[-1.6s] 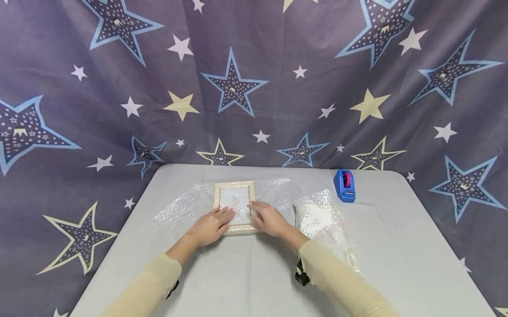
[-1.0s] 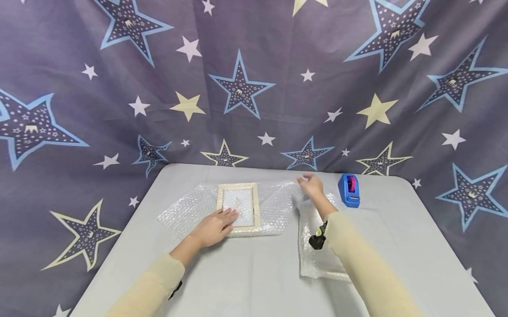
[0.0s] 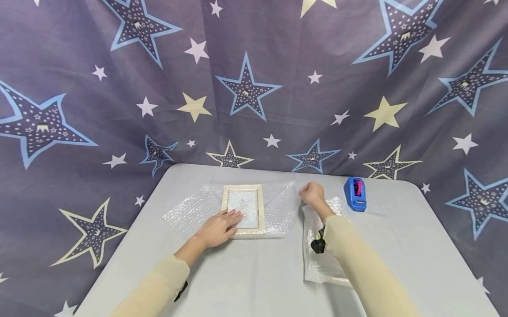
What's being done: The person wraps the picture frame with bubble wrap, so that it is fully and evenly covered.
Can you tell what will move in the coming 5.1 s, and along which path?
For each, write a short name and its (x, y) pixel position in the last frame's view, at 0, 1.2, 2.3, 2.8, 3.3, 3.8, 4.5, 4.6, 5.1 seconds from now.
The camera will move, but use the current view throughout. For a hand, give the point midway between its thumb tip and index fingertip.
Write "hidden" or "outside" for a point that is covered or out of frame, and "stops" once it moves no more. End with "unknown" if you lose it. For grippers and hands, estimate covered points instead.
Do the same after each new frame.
left hand: (235, 221) (239, 225) (238, 224) (239, 225) (239, 224) (239, 223) (237, 210) stops
right hand: (295, 195) (244, 191) (237, 203) (249, 201) (258, 218) (255, 219) stops

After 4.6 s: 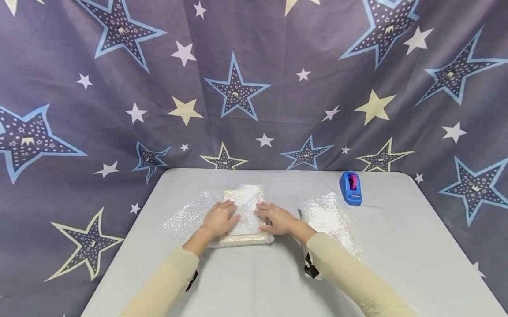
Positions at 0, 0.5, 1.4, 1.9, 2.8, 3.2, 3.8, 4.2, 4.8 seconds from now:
left hand: (234, 211) (235, 212) (235, 212) (233, 210) (232, 210) (227, 213) (174, 215) (164, 220) (171, 218)

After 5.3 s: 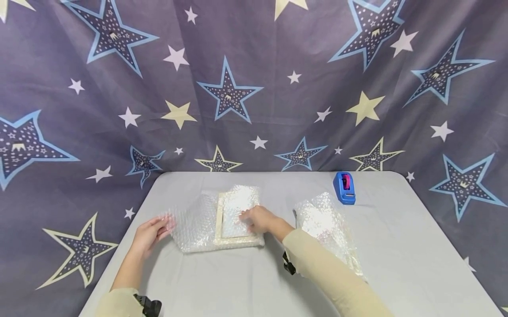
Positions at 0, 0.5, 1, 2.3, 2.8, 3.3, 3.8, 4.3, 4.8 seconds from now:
clear bubble wrap sheet: (220, 220) (227, 219) (237, 218) (238, 216) stops
left hand: (166, 216) (180, 204) (223, 200) (236, 209) (239, 216) (240, 221) stops
right hand: (240, 223) (239, 223) (239, 223) (249, 213) (249, 220) (249, 223) (249, 223) (264, 204) (320, 174)

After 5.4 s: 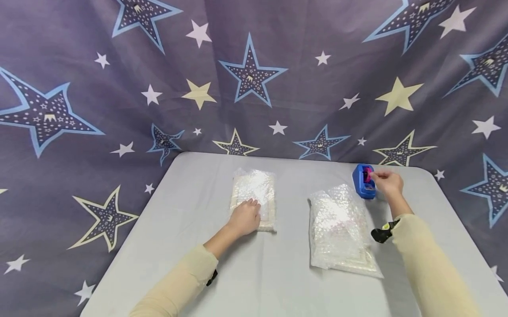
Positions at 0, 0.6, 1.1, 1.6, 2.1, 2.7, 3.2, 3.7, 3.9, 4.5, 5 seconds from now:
right hand: (366, 175) (366, 185) (368, 185) (364, 185) (364, 182) (363, 181) (369, 185) (374, 193) (376, 196) (376, 190) (369, 194)

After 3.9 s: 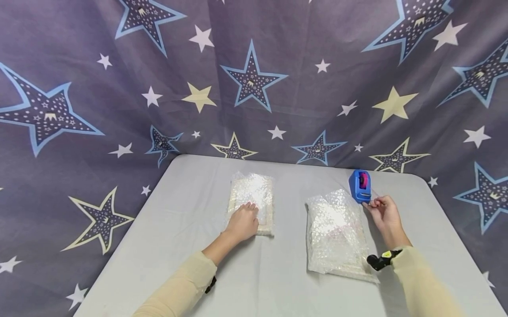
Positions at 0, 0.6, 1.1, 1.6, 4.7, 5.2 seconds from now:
strip of clear tape: (375, 194) (375, 192) (371, 197) (365, 198) hidden hidden
right hand: (372, 200) (373, 195) (365, 199) (359, 202) unknown

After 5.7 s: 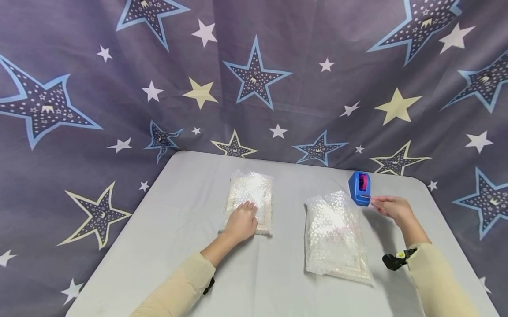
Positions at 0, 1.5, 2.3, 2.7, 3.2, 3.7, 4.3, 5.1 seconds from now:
strip of clear tape: (369, 199) (257, 190) (256, 194) (256, 194) (258, 193) stops
right hand: (362, 201) (252, 191) (251, 194) (250, 194) (254, 192) (264, 182) (255, 199) (258, 200)

